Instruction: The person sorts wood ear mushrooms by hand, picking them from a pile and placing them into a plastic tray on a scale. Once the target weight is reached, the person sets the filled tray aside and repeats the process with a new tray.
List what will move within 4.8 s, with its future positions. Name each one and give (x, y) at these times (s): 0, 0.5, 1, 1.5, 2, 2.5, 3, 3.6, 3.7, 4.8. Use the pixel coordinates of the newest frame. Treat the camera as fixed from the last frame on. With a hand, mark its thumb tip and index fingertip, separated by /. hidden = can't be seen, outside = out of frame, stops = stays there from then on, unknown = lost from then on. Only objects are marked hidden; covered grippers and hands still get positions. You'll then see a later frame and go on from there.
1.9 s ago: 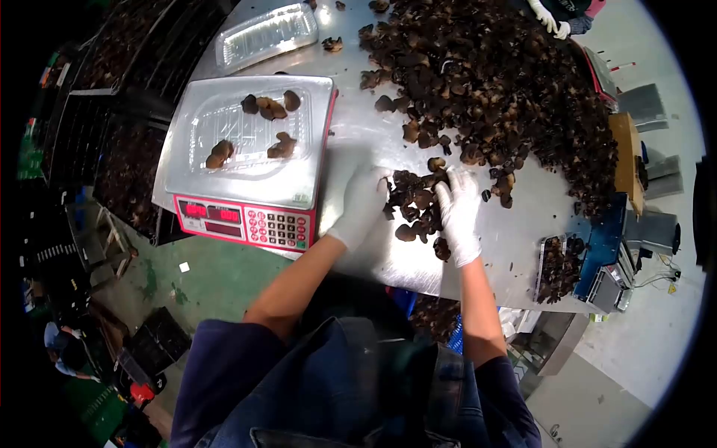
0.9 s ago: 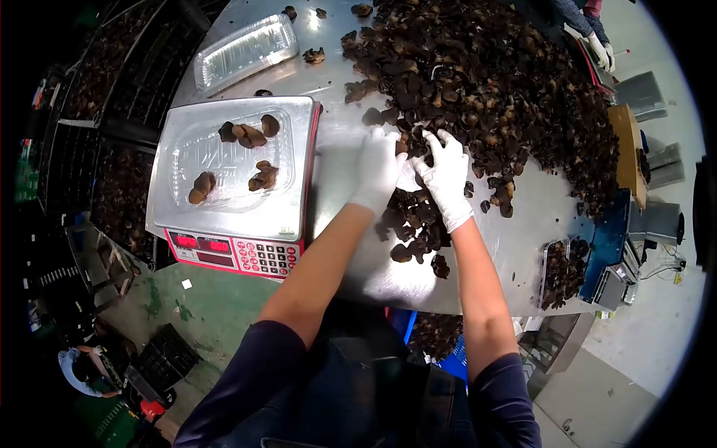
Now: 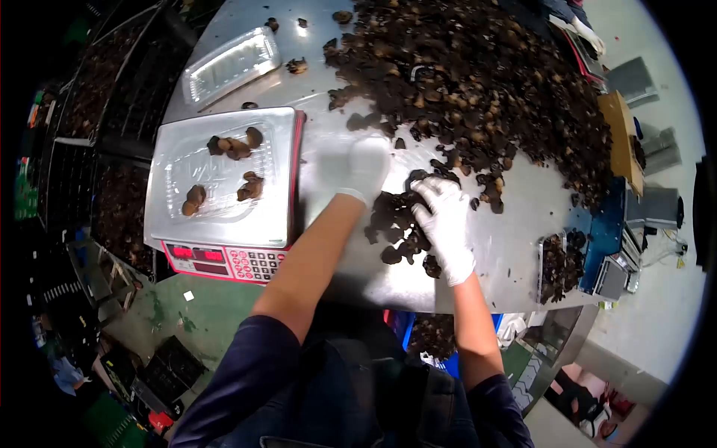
large handful of wood ear mushrooms: (403, 222) (403, 222) (403, 222) (403, 222) (398, 223) (407, 222) (420, 222) (420, 222) (420, 222) (408, 221)
left hand: (391, 153)/(384, 150) (459, 291)/(457, 289) (402, 148)/(405, 145) (453, 295)/(463, 289) (416, 200)/(425, 181) (393, 158)/(393, 139) (393, 143)/(392, 141) (411, 203)/(414, 191) (404, 203)/(408, 191) (382, 268)/(357, 202)
right hand: (418, 207)/(417, 187) (493, 214)/(496, 200) (428, 228)/(431, 210) (488, 296)/(490, 293) (418, 213)/(427, 194) (445, 211)/(449, 201) (488, 205)/(497, 194) (480, 181)/(480, 178) (491, 225)/(492, 222) (422, 289)/(463, 239)

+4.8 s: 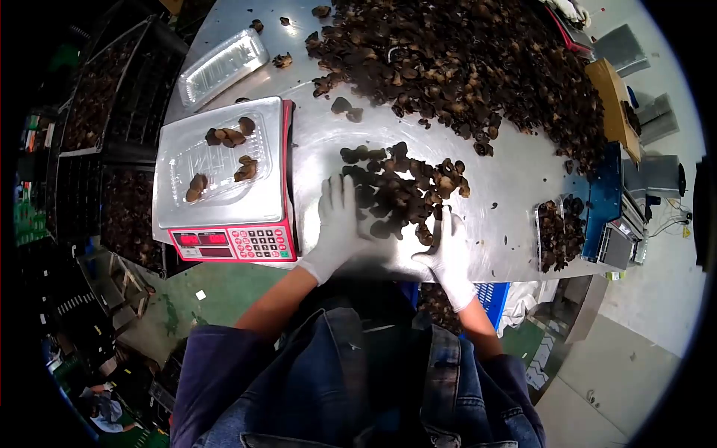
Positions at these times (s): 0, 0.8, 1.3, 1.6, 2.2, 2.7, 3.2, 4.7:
large handful of wood ear mushrooms: (398, 193) (413, 200) (228, 157) (205, 160) stops
left hand: (375, 239)/(345, 176) (404, 202)/(407, 182) (224, 172)/(206, 141) (198, 182)/(173, 152) (232, 201)/(219, 170) (358, 198)/(363, 188) (405, 183)/(414, 167) (206, 154)/(196, 134)
right hand: (417, 258)/(452, 205) (407, 209)/(413, 184) (226, 171)/(216, 139) (214, 170)/(193, 133) (397, 148)/(413, 125) (413, 240)/(423, 222) (454, 196)/(459, 180) (301, 168)/(300, 146)

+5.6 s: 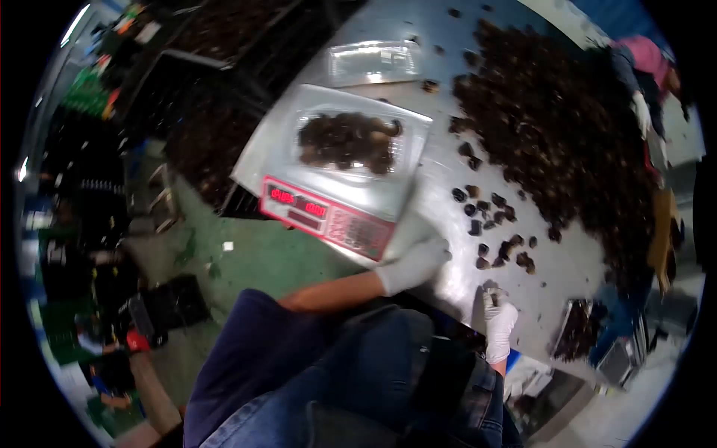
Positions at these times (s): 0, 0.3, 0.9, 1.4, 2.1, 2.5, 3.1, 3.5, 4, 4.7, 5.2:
clear plastic tray: (347, 142) (347, 142) (347, 142) (354, 144) (495, 223) (546, 327) (556, 332) (556, 326) stops
large handful of wood ear mushrooms: (345, 142) (345, 142) (345, 142) (354, 145) (496, 225) (546, 329) (554, 335) (556, 327) stops
small handful of wood ear mushrooms: (493, 227) (493, 227) (493, 227) (493, 227) (493, 227) (493, 227) (493, 227) (493, 227) (490, 217) (495, 212) (498, 211)
left hand: (435, 263)/(440, 262) (427, 261)/(433, 255) (311, 142)/(308, 123) (313, 130)/(304, 123) (474, 186)/(472, 172) (555, 296)/(562, 283) (571, 309)/(575, 298) (482, 116)/(484, 101) (368, 77)/(369, 73) stops
right hand: (485, 294)/(491, 290) (479, 262)/(489, 251) (479, 262)/(489, 254) (410, 134)/(428, 122) (534, 258)/(538, 245) (554, 362)/(555, 352) (550, 364)/(553, 361) (545, 320)/(558, 315) (515, 239)/(529, 230) (464, 182)/(469, 176) (465, 190)/(470, 183)

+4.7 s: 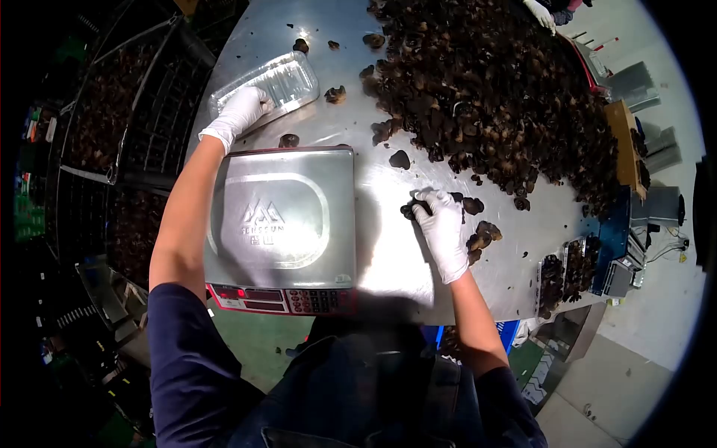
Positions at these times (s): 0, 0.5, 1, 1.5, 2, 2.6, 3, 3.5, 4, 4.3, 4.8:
clear plastic tray: (264, 91) (265, 90) (269, 94) (276, 200) stops
small handful of wood ear mushrooms: (457, 218) (461, 219) (444, 225) (444, 225) (444, 225) (448, 228) (457, 229) (465, 233) stops
left hand: (264, 111)/(266, 110) (268, 111)/(268, 109) (257, 109)/(254, 107) (355, 298)/(355, 271) (414, 261)/(411, 248) (423, 206)/(422, 198) (410, 210)/(405, 202) (422, 208)/(420, 199) (437, 225)/(432, 220) (448, 248)/(447, 247) (457, 286)/(465, 281)
right hand: (413, 201)/(416, 191) (417, 210)/(420, 201) (451, 169)/(451, 161) (429, 150)/(434, 146) (502, 313)/(504, 310) (461, 211)/(468, 195) (437, 231)/(437, 227) (468, 267)/(475, 256) (460, 264)/(466, 250) (521, 266)/(523, 260) (495, 241)/(492, 234)

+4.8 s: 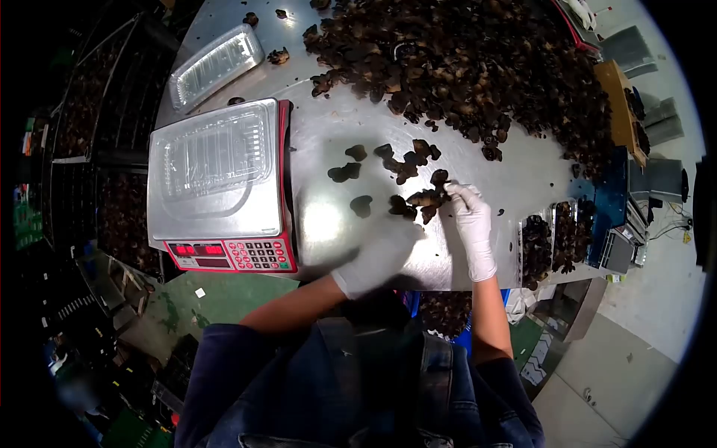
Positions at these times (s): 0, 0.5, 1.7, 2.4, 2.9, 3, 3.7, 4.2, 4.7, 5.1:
small handful of wood ear mushrooms: (408, 179) (410, 200) (417, 201) (193, 151) (202, 156) stops
loose bunch of wood ear mushrooms: hidden hidden hidden hidden hidden hidden hidden hidden (434, 77) (438, 128)
left hand: (410, 242)/(419, 236) (386, 203)/(385, 168) (407, 207)/(415, 185) (189, 163)/(183, 139) (170, 174)/(158, 141) (160, 172)/(149, 148) (379, 178)/(368, 143) (455, 278)/(464, 266) (378, 170)/(338, 129) (376, 176)/(337, 131)
right hand: (456, 191)/(451, 183) (429, 210)/(441, 176) (415, 210)/(418, 187) (205, 161)/(194, 130) (355, 150)/(351, 136) (279, 139)/(275, 119) (479, 271)/(504, 265) (502, 206)/(516, 189) (396, 98)/(411, 72) (440, 148)/(454, 126)

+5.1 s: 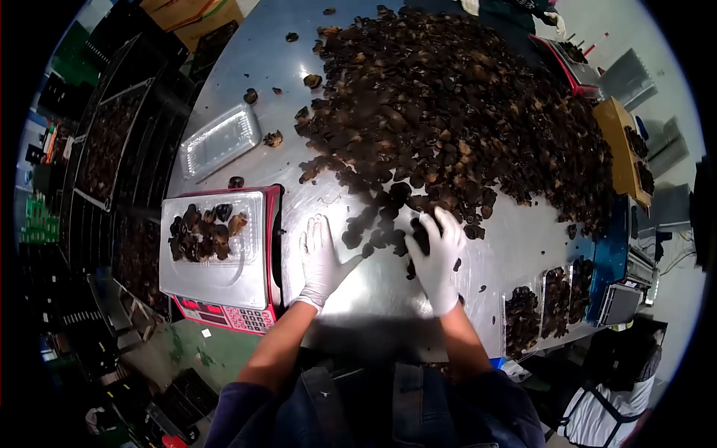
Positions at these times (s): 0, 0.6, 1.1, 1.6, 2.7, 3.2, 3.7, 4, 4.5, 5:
loose bunch of wood ear mushrooms: (409, 218) (398, 228) (383, 261) stops
left hand: (357, 259)/(320, 218) (358, 256)/(319, 217) (357, 256)/(322, 218) (356, 253)/(323, 218) outside (347, 326)/(354, 299) (362, 243)/(356, 222) (366, 259)/(365, 245) (328, 197)/(327, 197) (419, 400)/(428, 394)
right hand: (413, 236)/(424, 217) (368, 235)/(366, 220) (494, 288)/(502, 274) (451, 276)/(479, 263) (465, 339)/(482, 326) (374, 288)/(378, 271) (430, 298)/(438, 287) (435, 287)/(448, 274) (463, 296)/(467, 284) (426, 257)/(439, 232)

